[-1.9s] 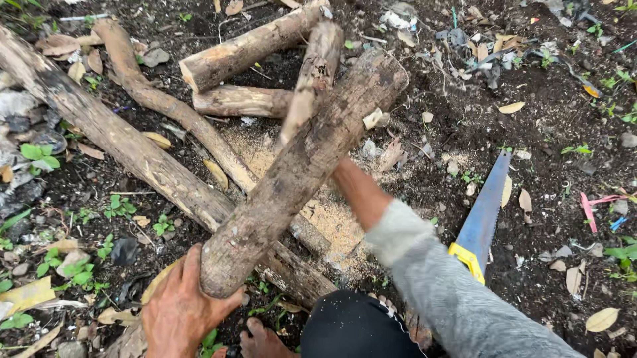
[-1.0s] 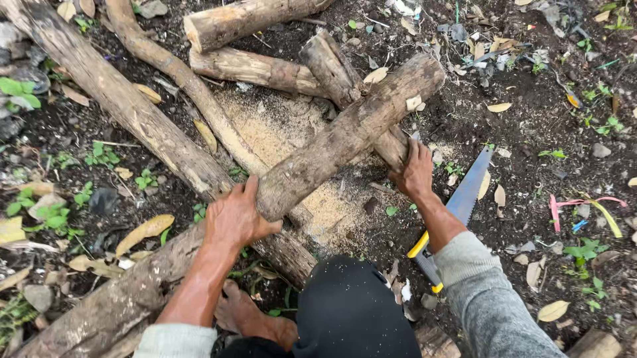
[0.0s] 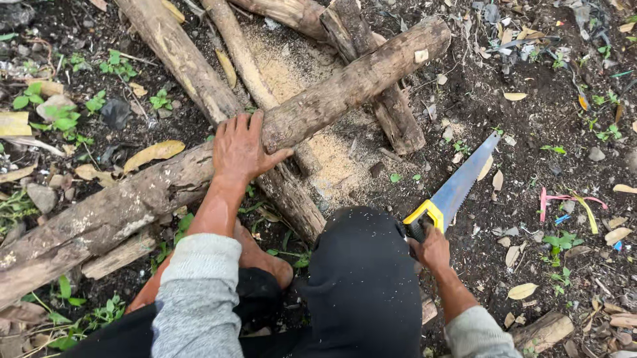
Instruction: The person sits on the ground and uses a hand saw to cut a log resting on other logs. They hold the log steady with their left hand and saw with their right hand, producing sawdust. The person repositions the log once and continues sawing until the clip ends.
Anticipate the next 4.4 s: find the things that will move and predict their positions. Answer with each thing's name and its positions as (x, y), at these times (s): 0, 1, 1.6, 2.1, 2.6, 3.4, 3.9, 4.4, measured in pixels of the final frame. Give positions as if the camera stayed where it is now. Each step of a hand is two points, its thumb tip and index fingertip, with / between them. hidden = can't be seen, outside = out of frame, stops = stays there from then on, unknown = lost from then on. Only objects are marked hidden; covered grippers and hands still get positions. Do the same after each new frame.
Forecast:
long thick log with bark: (204, 167) (206, 164) (204, 167) (203, 164) (203, 168) (185, 172) (186, 178) (179, 177)
hand saw with yellow handle: (448, 199) (327, 142) (333, 166) (324, 153) (336, 169) (341, 192) (348, 196) (360, 217)
left hand: (296, 145)/(261, 105) (299, 107)/(258, 126) (291, 158)/(261, 107) (288, 162)/(253, 120) (287, 161)/(252, 121) (269, 172)/(233, 127) (267, 173)/(235, 128) (266, 170)/(235, 120)
right hand: (402, 234)/(423, 210) (349, 195)/(357, 195) (368, 230)/(370, 221) (356, 207)/(359, 205) (365, 219)/(369, 220) (357, 240)/(363, 237) (367, 236)/(368, 234) (385, 259)/(383, 246)

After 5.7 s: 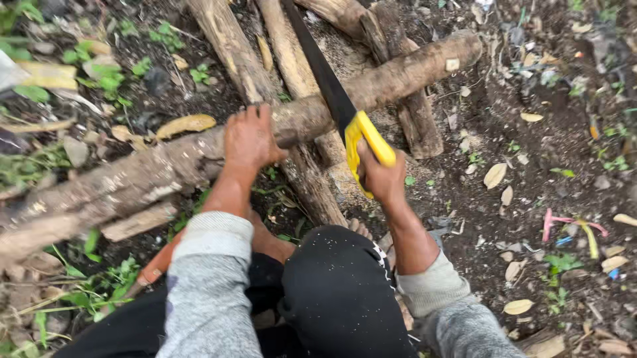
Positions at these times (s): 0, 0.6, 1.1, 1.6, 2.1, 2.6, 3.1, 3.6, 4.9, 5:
long thick log with bark: (214, 147) (212, 155) (211, 154) (227, 146) (219, 138) (224, 142) (223, 142) (223, 138) (212, 129) (212, 129)
hand saw with yellow handle: (338, 104) (339, 118) (340, 126) (340, 121) (352, 140) (354, 138) (347, 122) (357, 140) (335, 79) (337, 81)
left hand: (294, 158)/(266, 105) (290, 161)/(265, 114) (291, 160)/(267, 112) (275, 128)/(286, 82) (282, 144)/(277, 92) (282, 149)/(281, 91) (281, 138)/(281, 88) (273, 138)/(280, 94) (282, 127)/(282, 92) (283, 125)/(282, 95)
right hand: (356, 149)/(357, 168) (360, 174)/(364, 174) (356, 178)/(369, 175) (360, 179)/(370, 178) (371, 193)/(378, 187) (367, 194)/(370, 186) (362, 178)/(370, 180) (371, 202)/(375, 207) (353, 126)/(361, 134) (354, 120)/(362, 128)

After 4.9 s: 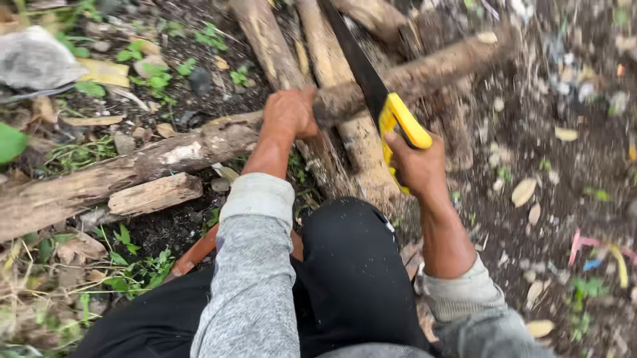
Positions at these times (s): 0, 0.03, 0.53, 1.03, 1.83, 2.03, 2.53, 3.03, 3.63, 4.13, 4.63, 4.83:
long thick log with bark: (249, 131) (250, 131) (242, 129) (235, 127) (255, 131) (258, 132) (256, 131) (255, 133) (257, 133) (273, 146) (254, 150) (251, 150)
hand saw with yellow handle: (374, 89) (376, 91) (380, 103) (383, 114) (379, 104) (403, 188) (409, 198) (408, 199) (365, 195) (384, 137) (384, 146) (369, 89)

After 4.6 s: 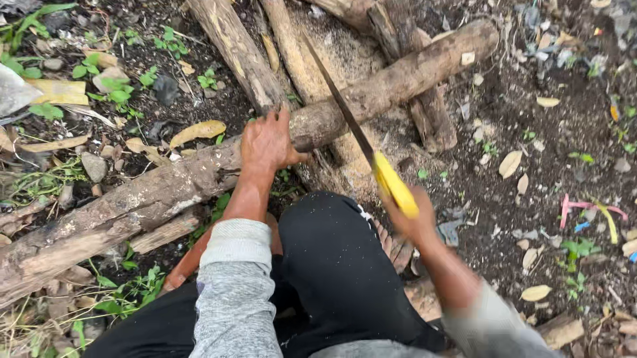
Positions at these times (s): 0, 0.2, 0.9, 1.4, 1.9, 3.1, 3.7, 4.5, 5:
long thick log with bark: (229, 159) (226, 160) (224, 162) (222, 161) (224, 162) (222, 165) (227, 167) (228, 164) (244, 151)
hand saw with yellow handle: (362, 141) (340, 84) (340, 92) (347, 104) (355, 127) (356, 140) (380, 188) (348, 109) (354, 120)
left hand: (312, 161)/(283, 113) (314, 162)/(284, 117) (312, 162)/(282, 115) (310, 158)/(283, 115) (307, 161)/(281, 118) (304, 162)/(273, 122) (309, 171)/(277, 127) (310, 168)/(278, 131) (301, 146)/(295, 102)
right hand: (371, 180)/(377, 181) (348, 104)/(354, 107) (359, 143)/(368, 141) (372, 157)/(375, 160) (376, 170)/(382, 168) (376, 199)/(380, 197) (395, 230)/(395, 223) (372, 166)/(375, 178) (371, 170)/(375, 180)

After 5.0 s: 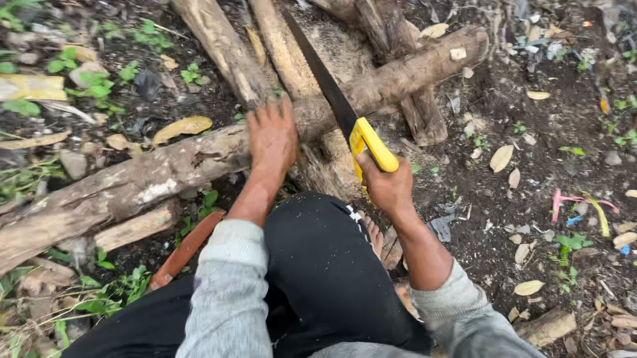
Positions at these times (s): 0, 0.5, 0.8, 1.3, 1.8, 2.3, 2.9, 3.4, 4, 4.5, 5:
hand saw with yellow handle: (343, 111) (350, 122) (387, 216) (385, 220) (387, 213) (379, 205) (356, 160) (358, 154) (390, 212) (382, 210) (329, 94)
left hand: (290, 140)/(282, 94) (287, 122)/(279, 95) (285, 133)/(278, 102) (284, 139)/(278, 107) (279, 137)/(278, 109) (281, 142)/(274, 115) (295, 134)/(282, 99) (296, 134)/(285, 101) (293, 132)/(284, 105) (299, 139)/(279, 105) (296, 136)/(283, 85)
right hand: (361, 162)/(365, 173) (369, 178)/(373, 189) (399, 250)/(400, 238) (393, 256)/(395, 243) (393, 250)/(397, 238) (385, 237)/(388, 230) (371, 229)/(376, 224) (374, 208)/(379, 218) (402, 250)/(401, 237) (388, 242)/(386, 234) (344, 151)/(352, 146)

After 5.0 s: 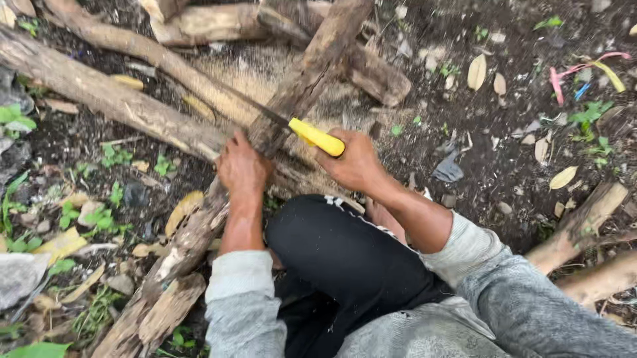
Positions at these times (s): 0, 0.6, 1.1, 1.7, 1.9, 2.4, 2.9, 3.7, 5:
long thick log with bark: (217, 199) (219, 193) (218, 191) (218, 192) (219, 191) (217, 189) (217, 188) (210, 186) (218, 187)
hand saw with yellow handle: (274, 116) (314, 140) (317, 140) (355, 162) (299, 122) (287, 115) (332, 147) (280, 98) (378, 179)
left hand: (271, 160)/(235, 125) (266, 156)/(243, 131) (262, 152)/(241, 131) (261, 151)/(242, 131) (258, 151)/(242, 130) (274, 148)/(244, 132) stops
right hand: (314, 158)/(320, 147) (358, 185)/(371, 195) (359, 177)/(372, 174) (378, 195)/(379, 189) (343, 166)/(356, 168) (332, 155)/(340, 151) (363, 182)/(373, 187) (331, 132)/(338, 140) (396, 197)/(392, 186)

